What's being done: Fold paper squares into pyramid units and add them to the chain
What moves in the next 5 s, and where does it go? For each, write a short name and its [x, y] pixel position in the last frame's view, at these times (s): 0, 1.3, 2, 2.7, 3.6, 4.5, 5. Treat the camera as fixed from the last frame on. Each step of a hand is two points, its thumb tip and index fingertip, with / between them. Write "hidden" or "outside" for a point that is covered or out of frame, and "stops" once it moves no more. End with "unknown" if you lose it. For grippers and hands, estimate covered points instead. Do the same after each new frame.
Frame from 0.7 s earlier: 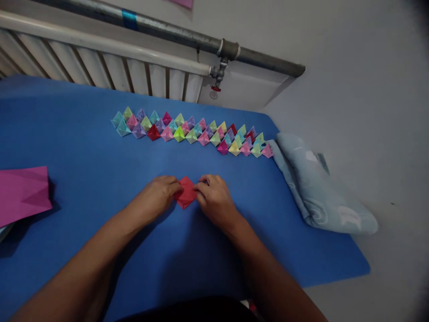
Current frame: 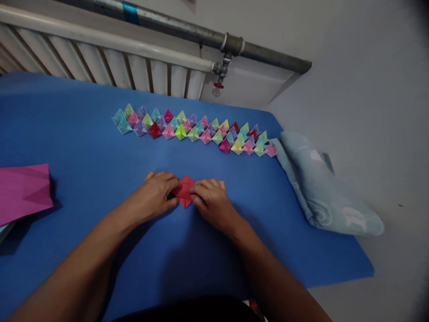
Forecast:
left hand: [177, 198]/[179, 193] [177, 184]/[176, 187] [174, 184]/[171, 187] [178, 183]/[183, 182] [176, 194]/[180, 193] [175, 191]/[178, 189] [175, 187]/[174, 191]
right hand: [192, 194]/[188, 195] [196, 188]/[197, 191] [196, 184]/[200, 191] [196, 183]/[201, 187] [192, 189]/[187, 189] [189, 189]/[185, 190] [188, 188]/[188, 193]

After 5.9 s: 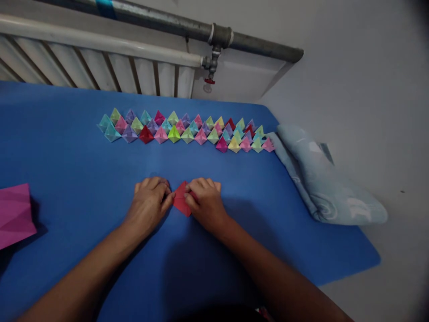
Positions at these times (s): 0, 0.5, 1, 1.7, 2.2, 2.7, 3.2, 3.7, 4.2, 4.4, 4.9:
red folded origami paper: [182, 199] [183, 201] [183, 200] [193, 199] [187, 199] [194, 186] [201, 195] [196, 197] [194, 200] [193, 202] [191, 207]
left hand: [173, 192]/[169, 197] [175, 194]/[179, 191] [175, 211]/[184, 201] [184, 192]/[188, 195] [182, 197]/[180, 188] [199, 192]/[185, 191] [203, 205]/[192, 202] [200, 199]/[194, 195] [192, 191]/[183, 198] [190, 196]/[180, 199] [185, 206]/[181, 208]
right hand: [188, 192]/[185, 194] [186, 191]/[180, 187] [184, 197]/[181, 184] [218, 197]/[209, 194] [216, 195]/[208, 190] [211, 190]/[205, 190] [200, 192]/[198, 196] [196, 195]/[193, 198] [193, 198]/[187, 195] [192, 201]/[185, 195] [191, 204]/[188, 205]

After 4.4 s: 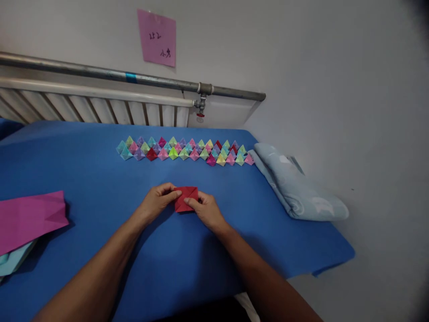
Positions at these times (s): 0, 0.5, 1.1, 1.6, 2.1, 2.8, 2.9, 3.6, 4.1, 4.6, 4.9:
red folded origami paper: [186, 199] [185, 203] [180, 211] [182, 210] [182, 206] [183, 206] [183, 207] [183, 207] [181, 205] [183, 204] [185, 206]
left hand: [184, 192]/[177, 197] [180, 200]/[177, 203] [172, 212]/[176, 215] [173, 216]/[176, 216] [174, 208]/[172, 212] [176, 205]/[171, 211] [176, 205]/[170, 211] [175, 205]/[171, 209] [175, 205]/[170, 209] [177, 213]/[184, 207] [177, 209]/[184, 203]
right hand: [186, 198]/[181, 196] [185, 202]/[183, 203] [182, 214]/[180, 214] [190, 215]/[187, 213] [192, 207]/[192, 211] [192, 206]/[194, 212] [192, 207]/[194, 213] [193, 207]/[191, 209] [189, 215]/[178, 211] stops

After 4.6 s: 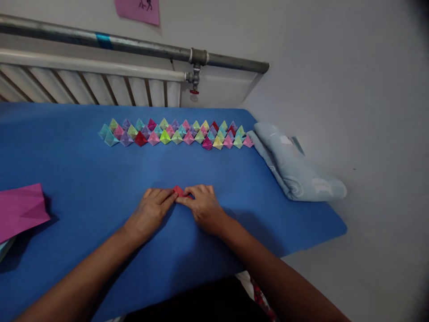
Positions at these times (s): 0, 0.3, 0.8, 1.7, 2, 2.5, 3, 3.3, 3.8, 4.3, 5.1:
red folded origami paper: [178, 191] [180, 193] [177, 193] [178, 194] [182, 195] [183, 196] [183, 192] [170, 178] [165, 172] stops
left hand: [172, 201]/[180, 194] [172, 197]/[179, 191] [165, 197]/[176, 189] [168, 207]/[180, 205] [174, 202]/[176, 205] [177, 198]/[175, 198] [175, 194]/[175, 195] [165, 182]/[167, 185] [160, 180]/[162, 183] [158, 177]/[159, 180] [157, 170]/[159, 173]
right hand: [186, 202]/[173, 198] [187, 202]/[173, 198] [187, 204]/[173, 199] [197, 205]/[182, 199] [209, 201]/[196, 196] [194, 162]/[187, 159] [193, 160]/[189, 159] [190, 160]/[188, 160] [162, 179]/[165, 179] [166, 175]/[165, 181] [167, 174]/[166, 180]

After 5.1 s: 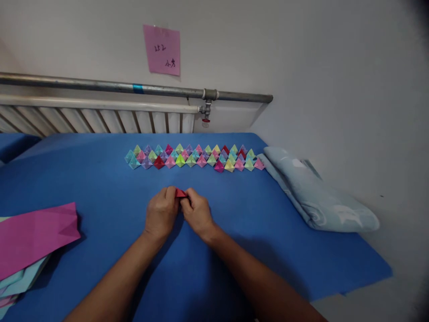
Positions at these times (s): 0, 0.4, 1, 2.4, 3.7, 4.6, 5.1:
red folded origami paper: [180, 193] [179, 193] [179, 196] [180, 202] [185, 208] [186, 209] [179, 210]
left hand: [174, 193]/[175, 195] [174, 194]/[176, 195] [174, 195]/[176, 193] [180, 202]/[177, 187] [190, 211]/[187, 215] [184, 201]/[183, 212] [181, 196]/[180, 209]
right hand: [183, 197]/[182, 203] [183, 197]/[181, 199] [186, 195]/[180, 192] [185, 199]/[181, 198] [188, 196]/[187, 203] [185, 195]/[184, 202] [184, 201]/[185, 209]

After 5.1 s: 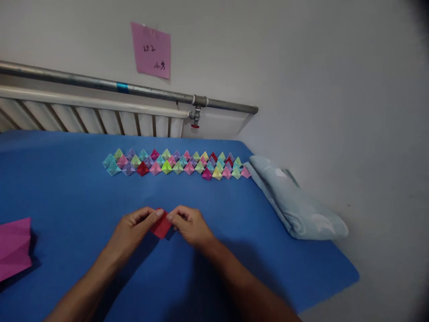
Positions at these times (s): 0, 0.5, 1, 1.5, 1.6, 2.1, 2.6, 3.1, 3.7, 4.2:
red folded origami paper: [162, 224] [160, 225] [158, 220] [159, 221] [157, 223] [154, 230] [155, 233] [157, 239] stops
left hand: [165, 210]/[163, 223] [162, 208]/[160, 222] [159, 205]/[158, 215] [161, 206]/[157, 220] [161, 206]/[156, 220] [164, 212]/[154, 225] [154, 220]/[154, 221] [150, 241]/[155, 244] [151, 248]/[153, 245] [152, 243]/[152, 246]
right hand: [168, 214]/[169, 223] [162, 218]/[167, 227] [157, 227]/[161, 231] [157, 228]/[162, 233] [161, 223]/[166, 228] [166, 235]/[155, 230] [158, 242]/[158, 240] [170, 248]/[159, 244] [167, 243]/[162, 240] [166, 240]/[162, 240]

